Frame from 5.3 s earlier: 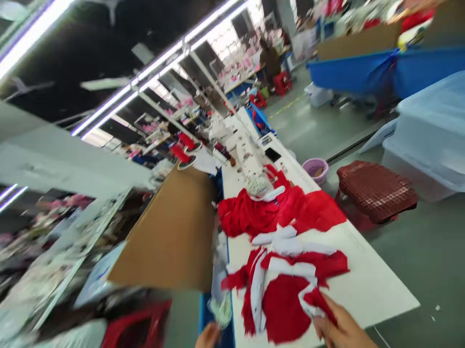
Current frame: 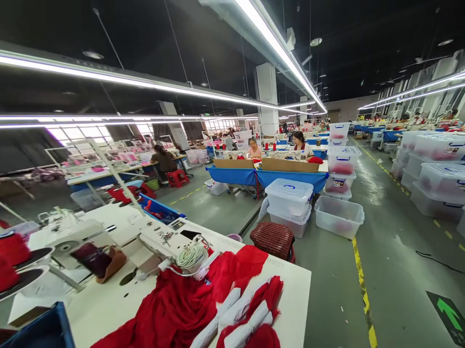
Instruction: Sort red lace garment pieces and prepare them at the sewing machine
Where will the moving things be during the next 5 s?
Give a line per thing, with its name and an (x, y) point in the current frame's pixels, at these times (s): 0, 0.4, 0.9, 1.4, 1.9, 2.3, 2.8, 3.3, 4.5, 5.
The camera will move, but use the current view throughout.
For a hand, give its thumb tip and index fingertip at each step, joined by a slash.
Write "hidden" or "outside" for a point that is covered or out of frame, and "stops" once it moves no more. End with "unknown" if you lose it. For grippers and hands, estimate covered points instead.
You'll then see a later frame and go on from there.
red lace bundle with white paper wrap: (253, 315) (253, 315) (253, 315) (253, 315) (253, 315) (253, 315) (250, 311) (258, 307) outside outside
folded white paper strip: (222, 314) (222, 314) (222, 314) (222, 314) (222, 314) (222, 314) (222, 314) (225, 303) outside outside
right hand: (242, 342)/(229, 325) outside outside outside outside outside (258, 321)/(248, 303) (254, 337)/(235, 302) outside outside

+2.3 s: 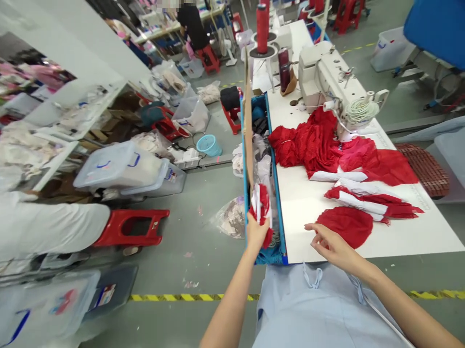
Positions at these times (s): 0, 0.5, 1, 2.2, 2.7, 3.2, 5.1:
red lace bundle with white paper wrap: (369, 205) (364, 201) (366, 205) (272, 234) (261, 212) (262, 207) hidden
folded white paper strip: (338, 176) (338, 176) (346, 177) (276, 197) (268, 209) hidden hidden
large red lace panel stack: (345, 225) (345, 225) (345, 225) (345, 225) (345, 225) (338, 236) hidden
left hand: (269, 218)/(257, 208) (269, 225)/(260, 206) (321, 181)/(327, 175) unknown
right hand: (313, 241)/(304, 227) (366, 212)/(366, 196) (348, 212)/(351, 184) (268, 204)/(272, 205) (260, 210)/(262, 207) (366, 231)/(364, 226) unknown

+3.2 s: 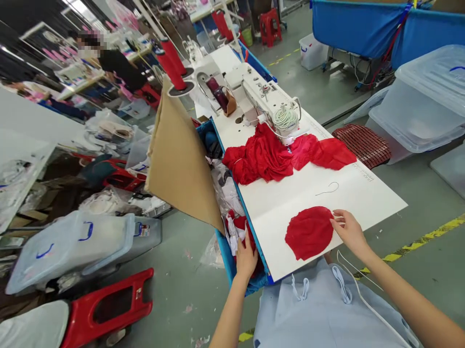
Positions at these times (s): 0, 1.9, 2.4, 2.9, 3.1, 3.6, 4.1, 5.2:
red lace bundle with white paper wrap: (237, 230) hidden hidden hidden hidden (242, 238) stops
large red lace panel stack: (310, 232) hidden outside outside outside outside outside (293, 235)

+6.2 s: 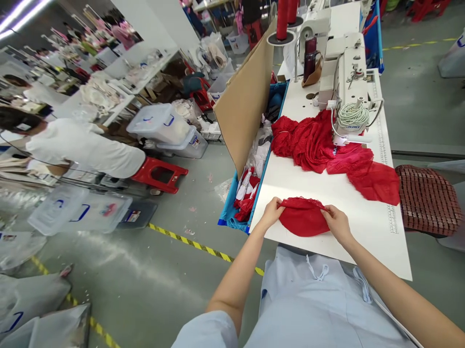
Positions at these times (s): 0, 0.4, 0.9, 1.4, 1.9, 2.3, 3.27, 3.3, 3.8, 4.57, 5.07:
large red lace panel stack: (304, 217) (311, 217) (340, 224) (349, 227) (352, 227) stops
left hand: (287, 206)/(283, 205) (291, 202)/(292, 202) (274, 204)/(272, 207) (292, 207)/(288, 214) (289, 207)/(295, 201) (298, 215)/(299, 205) (309, 217)/(312, 206) (309, 216)/(312, 206) (310, 218)/(315, 205) (301, 222)/(310, 215) (246, 219)/(249, 209)
right hand: (319, 209)/(321, 213) (335, 209)/(329, 207) (364, 215)/(358, 213) (379, 226)/(379, 216) (324, 230)/(315, 220) (333, 220)/(323, 213) (325, 220)/(321, 206) (327, 220)/(323, 206) (330, 228)/(323, 218) (338, 240)/(328, 237) (340, 240)/(334, 234)

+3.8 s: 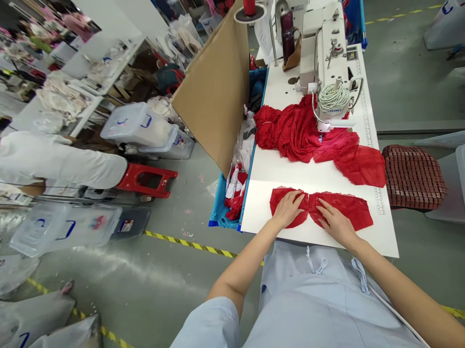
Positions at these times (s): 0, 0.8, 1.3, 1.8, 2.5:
red lace bundle with white paper wrap: (236, 191) (236, 191) (236, 191) (239, 188) (230, 198)
left hand: (302, 209)/(305, 195) (293, 213)/(301, 205) (237, 217)/(239, 207) (243, 202)/(242, 191) (231, 205)/(233, 202)
right hand: (321, 216)/(314, 207) (328, 228)/(319, 225) (331, 227)/(326, 222) (333, 227)/(332, 219) (338, 225)/(340, 219)

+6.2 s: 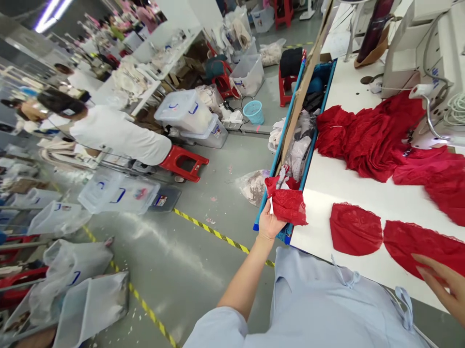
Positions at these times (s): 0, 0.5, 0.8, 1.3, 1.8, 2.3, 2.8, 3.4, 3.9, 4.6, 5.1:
red lace bundle with white paper wrap: (286, 203) (312, 219) (310, 217) (305, 216) (302, 221) (308, 218) (283, 212) (284, 197) (284, 199) (285, 199) (285, 205)
left hand: (270, 200)/(283, 192) (298, 217)/(307, 207) (298, 216)/(307, 206) (292, 211)/(301, 203) (289, 210)/(299, 205) (298, 210)/(307, 204) (284, 209)/(283, 205) (285, 203)/(282, 196) (283, 199)/(285, 195) (287, 203)/(283, 198) (283, 194)/(291, 197)

